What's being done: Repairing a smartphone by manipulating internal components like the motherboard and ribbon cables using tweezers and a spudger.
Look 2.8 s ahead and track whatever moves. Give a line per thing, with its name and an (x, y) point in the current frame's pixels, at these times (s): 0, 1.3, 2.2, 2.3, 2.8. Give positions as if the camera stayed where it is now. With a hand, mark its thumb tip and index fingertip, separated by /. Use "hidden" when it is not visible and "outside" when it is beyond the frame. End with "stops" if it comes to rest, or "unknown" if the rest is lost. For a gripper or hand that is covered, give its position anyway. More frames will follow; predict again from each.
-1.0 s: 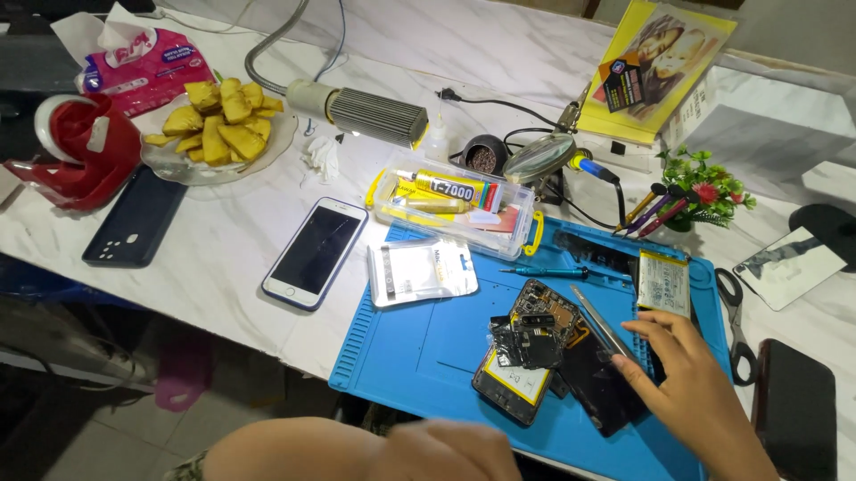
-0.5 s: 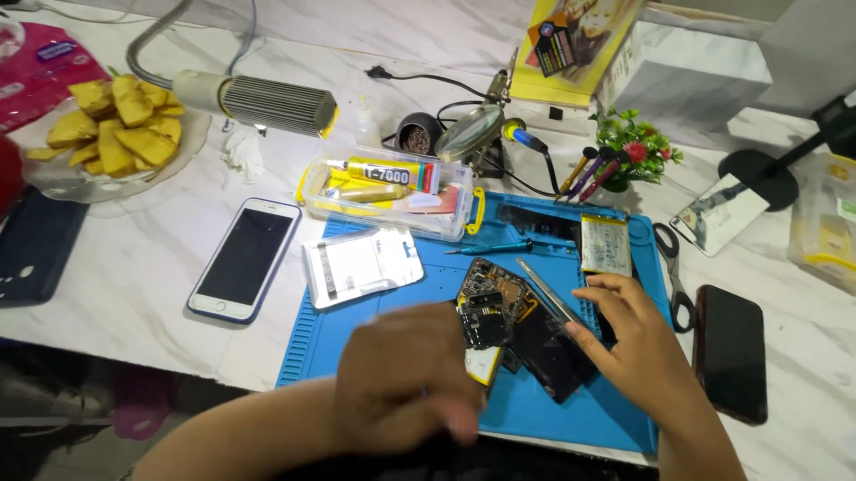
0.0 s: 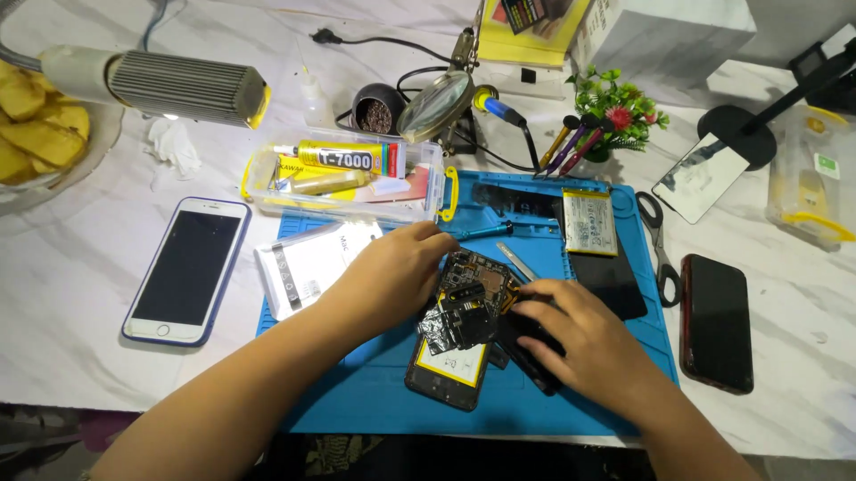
black motherboard cover plate: (457, 318) (463, 321) (479, 322) (483, 328) (540, 347)
left hand: (438, 264)/(457, 249) (456, 273)/(466, 235) (467, 277)/(474, 282) (465, 274)/(470, 281) (468, 280)/(476, 273)
right hand: (521, 342)/(516, 308) (475, 349)/(476, 300) (477, 359)/(488, 288) (485, 356)/(492, 291) (574, 293)/(584, 261)

